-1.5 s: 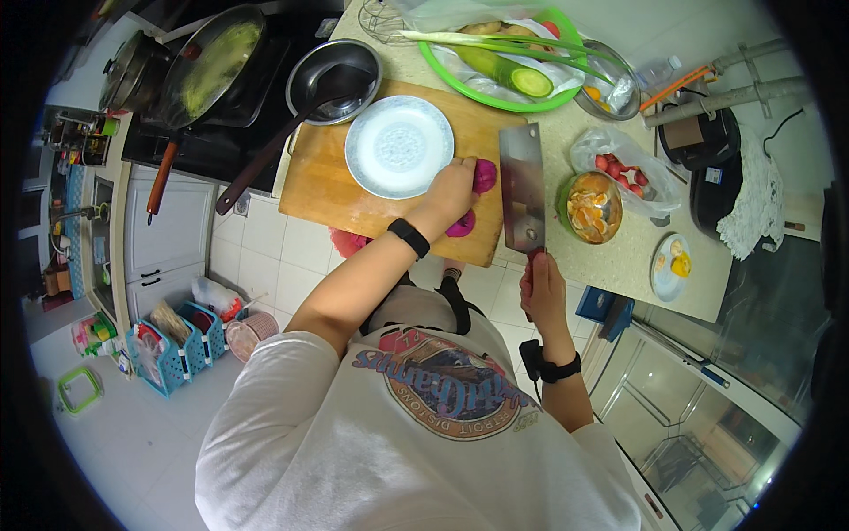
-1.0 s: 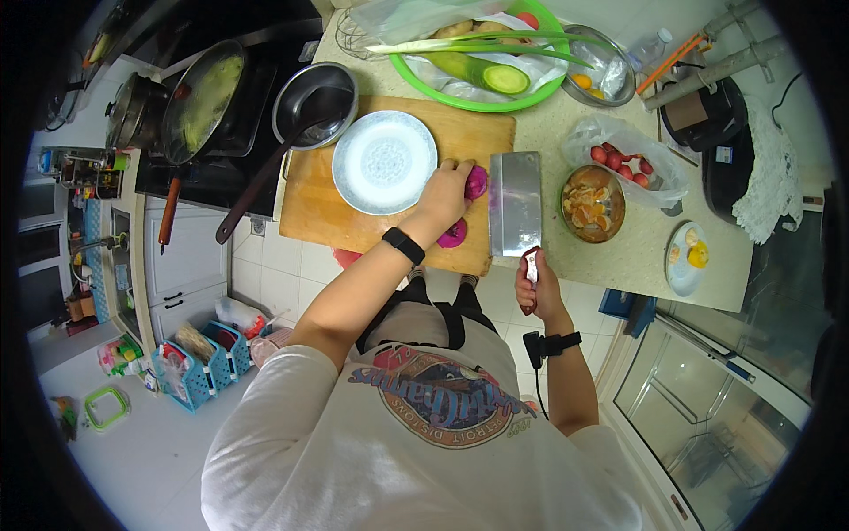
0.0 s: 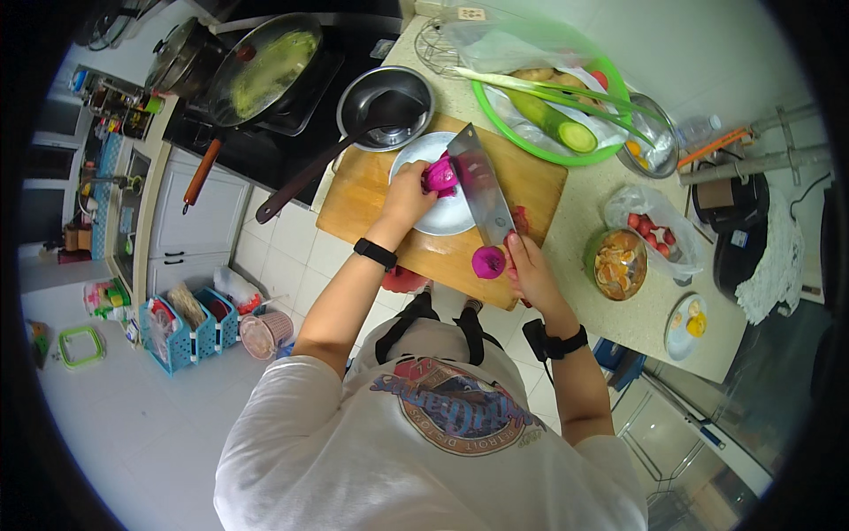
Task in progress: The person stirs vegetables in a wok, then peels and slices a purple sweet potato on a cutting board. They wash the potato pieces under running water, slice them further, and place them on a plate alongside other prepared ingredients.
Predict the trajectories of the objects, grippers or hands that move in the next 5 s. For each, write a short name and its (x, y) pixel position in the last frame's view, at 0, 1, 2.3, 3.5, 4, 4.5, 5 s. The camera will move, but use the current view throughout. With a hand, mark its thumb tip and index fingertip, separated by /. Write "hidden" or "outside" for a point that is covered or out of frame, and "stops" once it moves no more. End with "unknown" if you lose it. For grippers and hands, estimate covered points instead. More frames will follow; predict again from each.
cleaver with red handle: (486, 196) (550, 234) (571, 258) (518, 264) (525, 268) (522, 262) (514, 262)
purple fruit half, cut into chunks: (440, 175) (445, 180) (451, 161) stops
purple fruit half: (488, 262) (488, 262) (488, 262) (501, 253) stops
left hand: (435, 192)/(429, 165) (437, 200)/(442, 154) (473, 196)/(470, 185) (492, 263)/(498, 242) stops
right hand: (515, 235)/(509, 256) (566, 287)/(560, 296) (580, 309)/(570, 324) (526, 321)/(524, 328) (530, 319)/(528, 328) (527, 309)/(525, 317) (518, 312)/(517, 318)

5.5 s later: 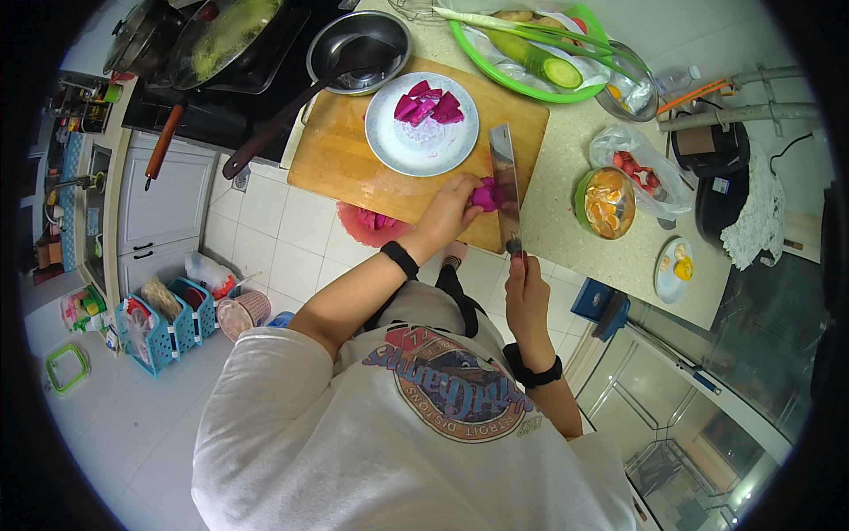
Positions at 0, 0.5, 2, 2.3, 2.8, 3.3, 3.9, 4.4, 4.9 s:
cleaver with red handle: (507, 199) (493, 205) (527, 190) (525, 200) (512, 202) (510, 197) (543, 214) (529, 227) (490, 164)
purple fruit half: (487, 195) (487, 195) (494, 199) (497, 199) (500, 199) (492, 197) (497, 197) (501, 201) (458, 137)
left hand: (478, 210)/(480, 184) (475, 210)/(478, 185) (494, 217)/(488, 181) (493, 215)/(487, 182) (485, 214)/(494, 182) (488, 213)/(492, 182) (486, 217)/(490, 176) (494, 221)/(503, 181) (463, 160)/(449, 120)
right hand: (515, 258)/(512, 262) (501, 254)/(500, 261) (531, 242)/(527, 247) (529, 254)/(524, 260) (513, 248)/(511, 257) (514, 252)/(511, 259) (548, 268)/(529, 278) (538, 269)/(516, 284) (504, 221)/(491, 238)

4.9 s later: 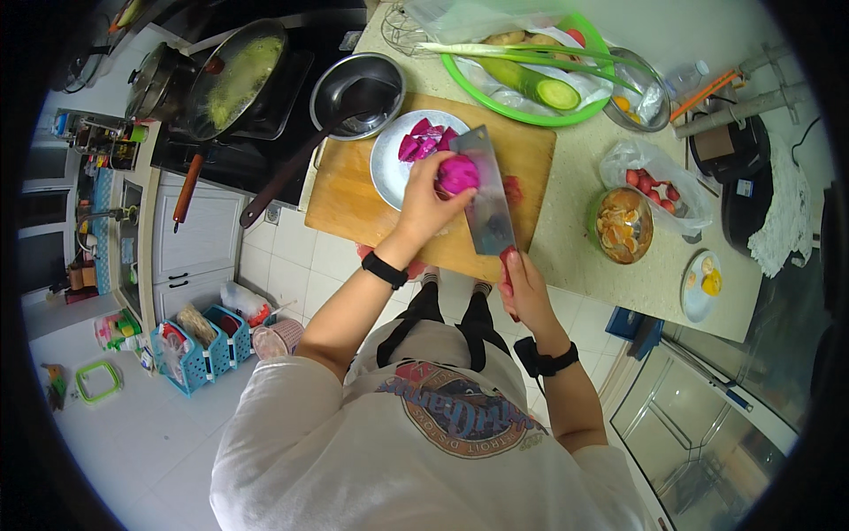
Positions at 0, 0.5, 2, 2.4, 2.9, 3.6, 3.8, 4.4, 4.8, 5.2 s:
cleaver with red handle: (488, 202) (484, 172) (556, 225) (543, 215) (530, 187) (524, 183) stops
purple fruit half: (458, 175) (425, 158) stops
pile of orange segments: (620, 230) (620, 230) (620, 230) (620, 230) (620, 230) (620, 230) (610, 215) (608, 223) stops
left hand: (469, 195)/(452, 157) (442, 186)/(412, 152) (407, 179)/(408, 159) (398, 178)/(396, 153) (395, 172)/(391, 159) (467, 205)/(471, 187) (483, 212)/(488, 191) (416, 215)/(415, 196) (580, 228)/(568, 207) (592, 229)/(580, 204)
right hand: (513, 255)/(502, 272) (515, 231)/(509, 243) (581, 270)/(558, 286) (554, 269)/(558, 264) (528, 239)/(544, 232) (621, 245)/(640, 236) (598, 227)/(614, 200) (610, 235)/(615, 214) (613, 246)/(621, 215) (605, 241)/(610, 216)

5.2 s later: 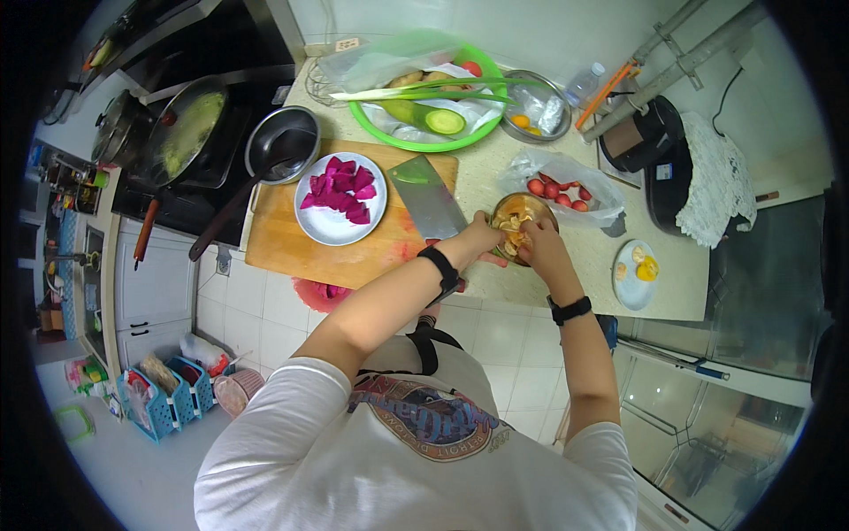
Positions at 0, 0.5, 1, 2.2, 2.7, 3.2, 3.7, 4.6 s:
small steel bowl with green outside: (523, 228) (340, 248) (272, 268) (278, 231) (266, 219) (259, 227) (294, 227) (516, 239)
pile of orange segments: (517, 232) (350, 252) (291, 272) (322, 236) (339, 219) stops
left hand: (504, 240)/(492, 221) (324, 274)/(315, 252) (266, 297)/(262, 279) (294, 250)/(273, 234) (298, 247)/(254, 218) (277, 253)/(238, 230) (288, 260)/(278, 236) (327, 233)/(321, 224)
right hand: (521, 250)/(521, 225) (385, 209)/(379, 185) (356, 230)/(341, 224) (330, 246)/(307, 239) (353, 231)/(333, 223) (352, 225)/(332, 211) (367, 229)/(367, 218) (538, 263)/(532, 259)

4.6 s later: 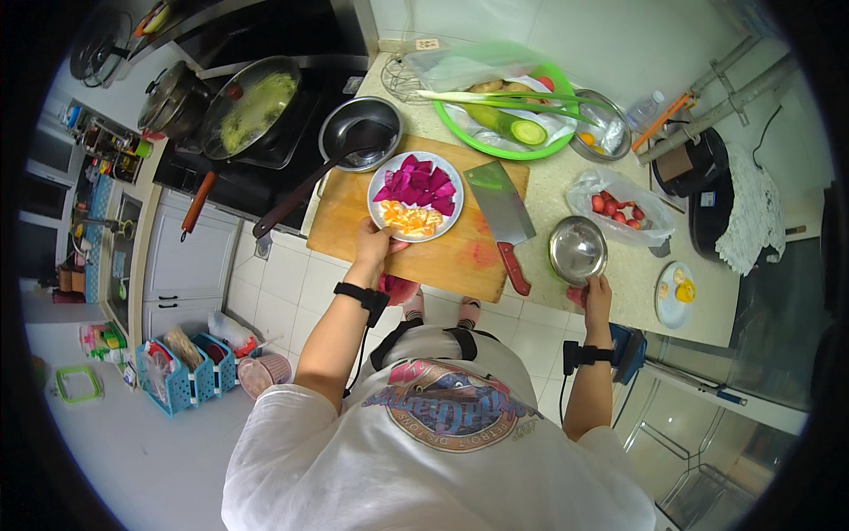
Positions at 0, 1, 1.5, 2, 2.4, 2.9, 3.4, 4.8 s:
cleaver with red handle: (501, 212) (501, 212) (501, 212) (501, 212) (501, 212) (487, 212) stops
purple fruit half, cut into chunks: (419, 178) (538, 247) (607, 287) (615, 267) (621, 267) stops
purple fruit half: (415, 196) (521, 268) (599, 298) (608, 279) (618, 281) stops
white and blue patterned plate: (415, 196) (506, 268) (593, 296) (606, 279) (617, 278) stops
small steel bowl with green outside: (577, 250) (560, 209) stops
pile of orange segments: (410, 219) (478, 287) (575, 306) (592, 290) (604, 289) stops
small white plate with yellow fruit pieces: (675, 293) (675, 293) (675, 293) (672, 292) (687, 278) stops
left hand: (393, 227)/(386, 217) (445, 281)/(447, 261) (558, 296)/(555, 283) (577, 288)/(575, 272) (542, 279)/(522, 279) (480, 261)/(460, 268) (264, 249)/(273, 256) (290, 208)/(290, 211)
right hand: (590, 275)/(585, 271) (616, 291)/(609, 283) (620, 325)/(611, 317) (658, 318)/(653, 312) (679, 318)/(675, 314) (603, 281)/(606, 269) (566, 277)/(566, 266) (328, 278)/(336, 266)

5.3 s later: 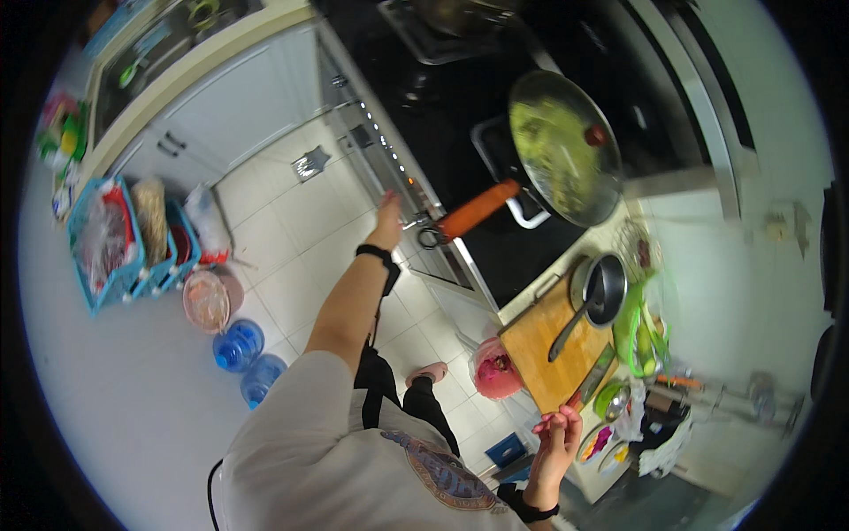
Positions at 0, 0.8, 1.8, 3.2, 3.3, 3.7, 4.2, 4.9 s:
cleaver with red handle: (593, 377) (593, 377) (600, 381) (605, 391) stops
small round red fruit: hidden hidden hidden hidden hidden (621, 404) (633, 440) (613, 429)
left hand: (398, 197)/(391, 192) (480, 382)/(482, 383) (596, 395)/(590, 384) (615, 416)/(623, 415) (620, 414)/(627, 411) (623, 416)/(630, 410) (630, 449)/(645, 434) (620, 423)/(617, 423)
right hand: (558, 418)/(563, 408) (536, 440)/(544, 432) (570, 438)/(561, 435) (615, 398)/(619, 388) (612, 397)/(618, 386) (615, 404)/(624, 395) (640, 436)/(634, 430) (619, 399)/(626, 392)

